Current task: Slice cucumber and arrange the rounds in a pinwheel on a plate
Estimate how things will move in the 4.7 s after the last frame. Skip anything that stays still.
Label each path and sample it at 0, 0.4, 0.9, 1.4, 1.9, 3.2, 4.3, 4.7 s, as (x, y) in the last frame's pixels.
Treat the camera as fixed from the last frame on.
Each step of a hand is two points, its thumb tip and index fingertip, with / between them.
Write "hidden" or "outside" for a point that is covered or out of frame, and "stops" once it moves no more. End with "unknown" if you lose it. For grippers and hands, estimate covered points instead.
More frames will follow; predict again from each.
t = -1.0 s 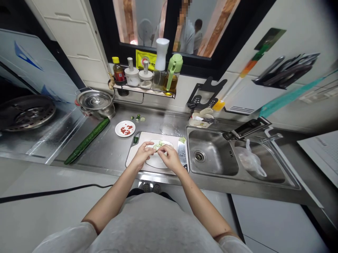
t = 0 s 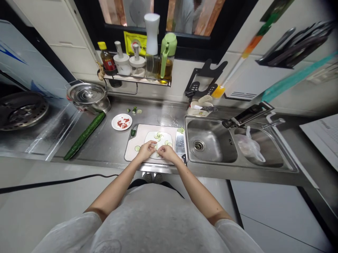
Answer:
left hand: (156, 149)/(157, 143) (155, 151)/(157, 147) (154, 150)/(156, 149) (154, 150)/(155, 149) (154, 150)/(156, 149) (136, 144)/(136, 141) (135, 148)/(135, 148) (135, 147)/(135, 149)
right hand: (158, 151)/(158, 153) (158, 153)/(158, 155) (158, 154)/(157, 154) (158, 155)/(158, 155) (158, 155)/(158, 155) (167, 150)/(167, 149) (168, 151)/(167, 152) (168, 152)/(166, 153)

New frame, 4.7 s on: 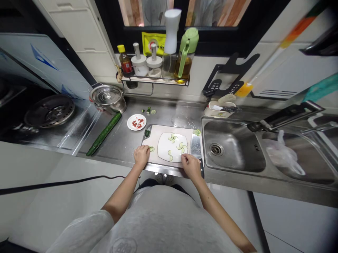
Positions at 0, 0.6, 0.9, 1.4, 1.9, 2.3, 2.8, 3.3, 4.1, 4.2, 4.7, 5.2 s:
thin cucumber slice: (152, 148) (160, 151) (166, 150) (167, 151) (168, 151) (170, 151) (170, 151) (169, 150) (170, 153) stops
left hand: (149, 149)/(149, 150) (160, 149)/(157, 148) (166, 149)/(163, 149) (168, 148)/(167, 146) (170, 150)/(167, 144) (173, 151)/(169, 144) (172, 150)/(169, 143) (170, 151)/(167, 146) (168, 155)/(169, 155) stops
right hand: (183, 156)/(181, 157) (171, 151)/(169, 150) (168, 149)/(166, 151) (170, 150)/(168, 149) (172, 151)/(170, 152) (174, 152)/(173, 154) (173, 151)/(173, 153) (171, 150)/(172, 151) (172, 154)/(172, 154) stops

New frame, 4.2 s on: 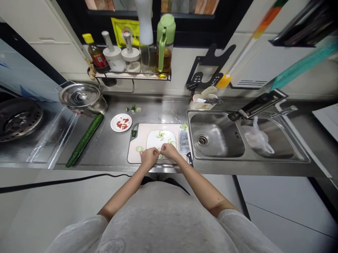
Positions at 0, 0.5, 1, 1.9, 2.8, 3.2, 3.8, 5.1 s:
thin cucumber slice: (139, 149) (139, 149) (139, 149) (139, 149) (139, 149) (143, 147) (158, 151) (151, 150)
left hand: (158, 152)/(158, 153) (158, 152)/(156, 151) (158, 152)/(157, 151) (146, 147)/(146, 145) (141, 149)/(139, 147) (142, 147)/(143, 148) (160, 149)/(157, 147) (152, 149)/(151, 144)
right hand: (162, 152)/(162, 151) (162, 151)/(162, 150) (162, 152)/(161, 150) (175, 140)/(174, 141) (190, 144)/(189, 146) (180, 146)/(180, 148) (160, 149)/(160, 152) (154, 151)/(154, 152)

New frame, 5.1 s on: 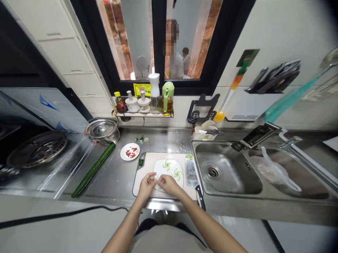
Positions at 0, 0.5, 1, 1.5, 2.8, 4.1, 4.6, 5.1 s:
thin cucumber slice: (157, 180) (155, 173) stops
thin cucumber slice: hidden hidden hidden hidden hidden (148, 178) (161, 175) (162, 176)
left hand: (157, 180)/(156, 174) (154, 174)/(155, 169) (153, 170)/(156, 167) (155, 172)/(155, 169) (151, 169)/(151, 166) (149, 177)/(146, 176) (161, 179)/(158, 172) (158, 172)/(160, 176)
right hand: (159, 182)/(159, 184) (158, 175)/(157, 177) (158, 173)/(158, 172) (158, 177)/(157, 177) (161, 175)/(160, 171) (184, 177)/(182, 177) (164, 177)/(162, 174) (165, 172)/(164, 173)

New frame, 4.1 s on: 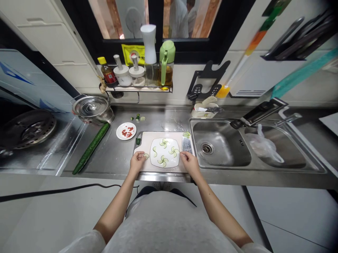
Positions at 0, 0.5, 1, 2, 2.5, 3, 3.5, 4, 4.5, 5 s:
thin cucumber slice: (146, 155) (158, 152) (159, 154) (159, 155) (157, 154) (155, 150) stops
left hand: (147, 155)/(144, 153) (159, 156)/(156, 150) (155, 151)/(158, 153) (159, 153)/(154, 146) (156, 154)/(151, 146) (153, 152)/(153, 147) (153, 151)/(153, 147) (153, 151)/(153, 150) (147, 147)/(148, 147) (139, 152)/(139, 152)
right hand: (182, 154)/(179, 154) (162, 154)/(160, 152) (162, 150)/(162, 151) (162, 154)/(162, 156) (159, 154)/(160, 156) (157, 150)/(158, 150) (157, 149)/(158, 149) (160, 147)/(160, 148) (175, 142)/(174, 143) (192, 149)/(192, 150)

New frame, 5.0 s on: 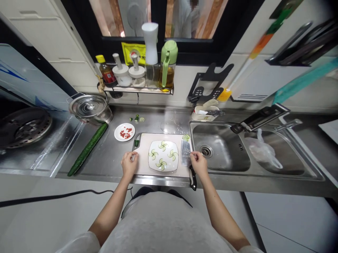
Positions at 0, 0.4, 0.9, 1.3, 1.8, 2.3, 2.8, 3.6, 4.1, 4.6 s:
small red chili piece: hidden hidden hidden hidden hidden (125, 131) (136, 128) (160, 133) (162, 143) (163, 145)
left hand: (137, 154)/(137, 154) (132, 150)/(132, 150) (124, 137)/(124, 136) (126, 130)/(128, 129) (126, 129)/(127, 131) (128, 130)/(126, 129) (137, 127)/(136, 127) (160, 133)/(162, 131) (160, 143)/(161, 142) (162, 145)/(162, 145)
right hand: (191, 154)/(191, 154) (192, 153)/(191, 153) (180, 155)/(180, 155) (180, 153)/(180, 154) (180, 152)/(180, 153) (178, 151)/(178, 152) (170, 144)/(170, 144) (165, 136)/(164, 138) (166, 143)/(166, 144) (166, 144)/(165, 146)

